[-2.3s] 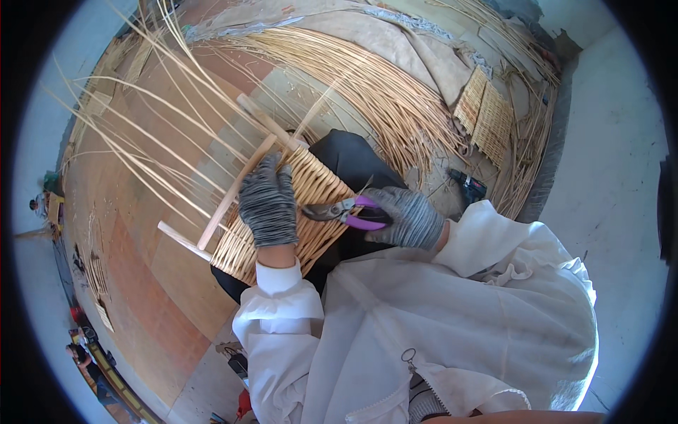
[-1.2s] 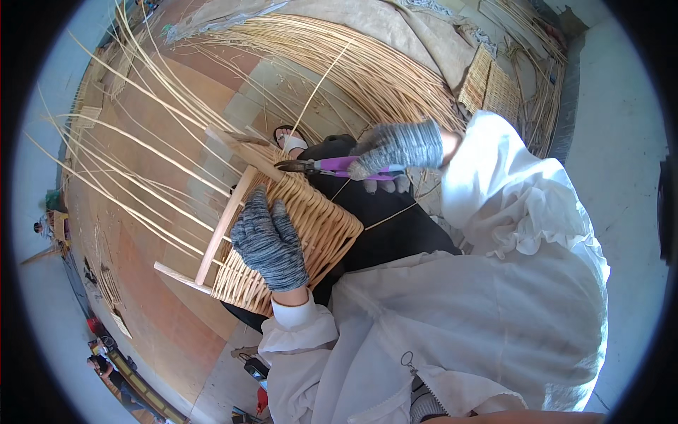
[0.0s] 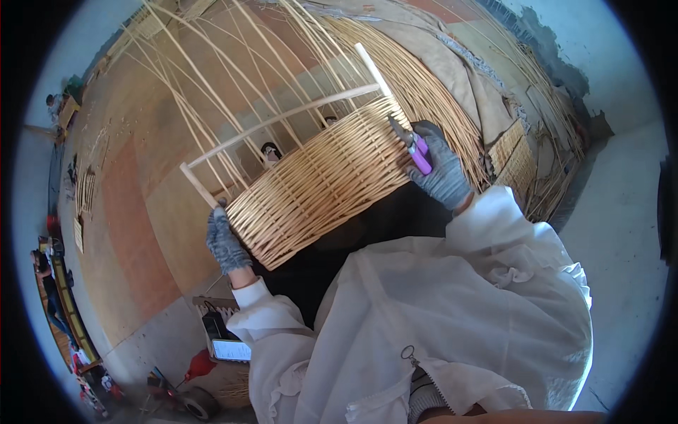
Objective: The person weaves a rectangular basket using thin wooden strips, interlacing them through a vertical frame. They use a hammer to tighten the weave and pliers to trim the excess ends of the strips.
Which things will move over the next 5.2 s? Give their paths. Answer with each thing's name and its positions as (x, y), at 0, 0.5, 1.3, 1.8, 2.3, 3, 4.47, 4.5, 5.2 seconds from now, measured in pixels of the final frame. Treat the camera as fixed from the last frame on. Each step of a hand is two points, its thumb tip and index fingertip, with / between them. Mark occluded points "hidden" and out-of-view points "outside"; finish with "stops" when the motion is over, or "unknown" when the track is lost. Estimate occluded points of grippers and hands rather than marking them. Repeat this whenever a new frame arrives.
rectangular wicker basket: (316, 180) (320, 179) (335, 165) (322, 174) (342, 153) (343, 154) (330, 179) (329, 181) (343, 168)
purple-handled cutting pliers: (410, 143) (294, 185) (372, 163) (314, 166) (340, 175) (368, 156) (422, 157) (420, 160) (414, 177)
left hand: (220, 209)/(221, 203) (227, 183)/(227, 180) (275, 157)/(277, 149) (254, 166)/(252, 159) (326, 123)/(319, 115) (324, 135)/(315, 125) (255, 190)/(267, 173) (271, 195)/(266, 178) (330, 140)/(316, 135)
right hand: (406, 167)/(416, 136) (322, 203)/(316, 166) (387, 196)/(394, 158) (339, 187)/(334, 147) (363, 194)/(362, 162) (380, 178)/(384, 157) (400, 184)/(405, 159) (397, 187)/(404, 159) (414, 205)/(414, 178)

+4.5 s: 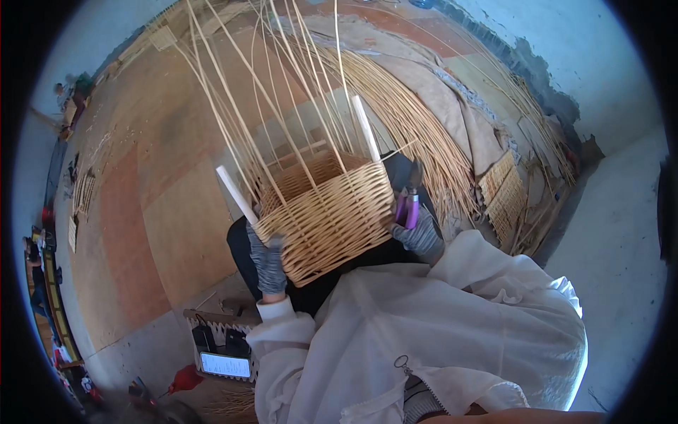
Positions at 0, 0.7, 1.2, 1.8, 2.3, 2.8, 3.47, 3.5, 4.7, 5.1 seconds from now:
rectangular wicker basket: (323, 217) (336, 206) (323, 221) (337, 200) (335, 200) (342, 201) (355, 187) (355, 190) (349, 187) (374, 199)
purple-handled cutting pliers: (410, 199) (403, 216) (341, 190) (327, 213) (385, 190) (388, 196) (405, 209) (407, 207) hidden hidden
left hand: (268, 228)/(263, 211) (325, 179)/(313, 173) (295, 177)/(293, 176) (310, 225)/(309, 228) (320, 182)/(317, 174) (318, 185)/(317, 176) (369, 174)/(359, 155) (378, 171)/(370, 153) (371, 183)/(354, 175) (294, 313)/(238, 255)
right hand: (387, 224)/(395, 198) (402, 243)/(403, 216) (361, 208)/(368, 179) (348, 232)/(352, 207) (394, 192)/(391, 214) (397, 212)/(400, 221) (414, 231)/(418, 199) (415, 230)/(420, 196) (423, 233)/(430, 234) (451, 110)/(434, 114)

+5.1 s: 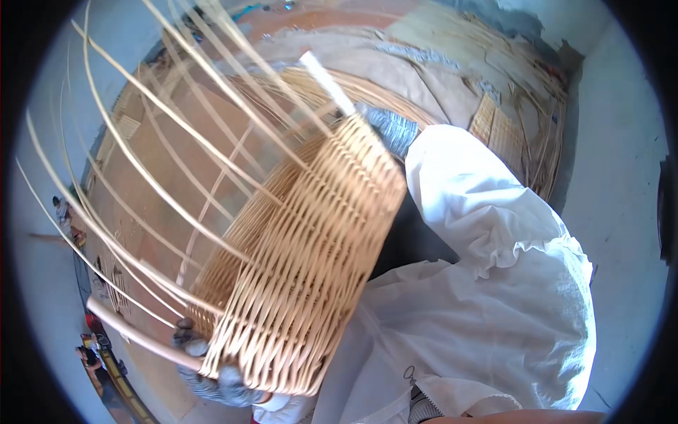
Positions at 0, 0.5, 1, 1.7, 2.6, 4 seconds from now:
rectangular wicker basket: (297, 254) (259, 240) (297, 250) (303, 253) (301, 255) (308, 214)
smartphone with lit screen: (274, 405) (274, 405) (274, 405) (274, 405) (274, 405) (287, 392)
left hand: (240, 373)/(199, 341) (212, 336)/(221, 326) (214, 297)/(225, 296) (232, 298)/(239, 296) (283, 226)/(260, 222) (307, 376)/(296, 400)
right hand: (368, 106)/(359, 116) (337, 145)/(330, 125) (325, 177)/(317, 171) (324, 203)/(316, 170) (321, 170)/(321, 160) (327, 163)/(331, 158)

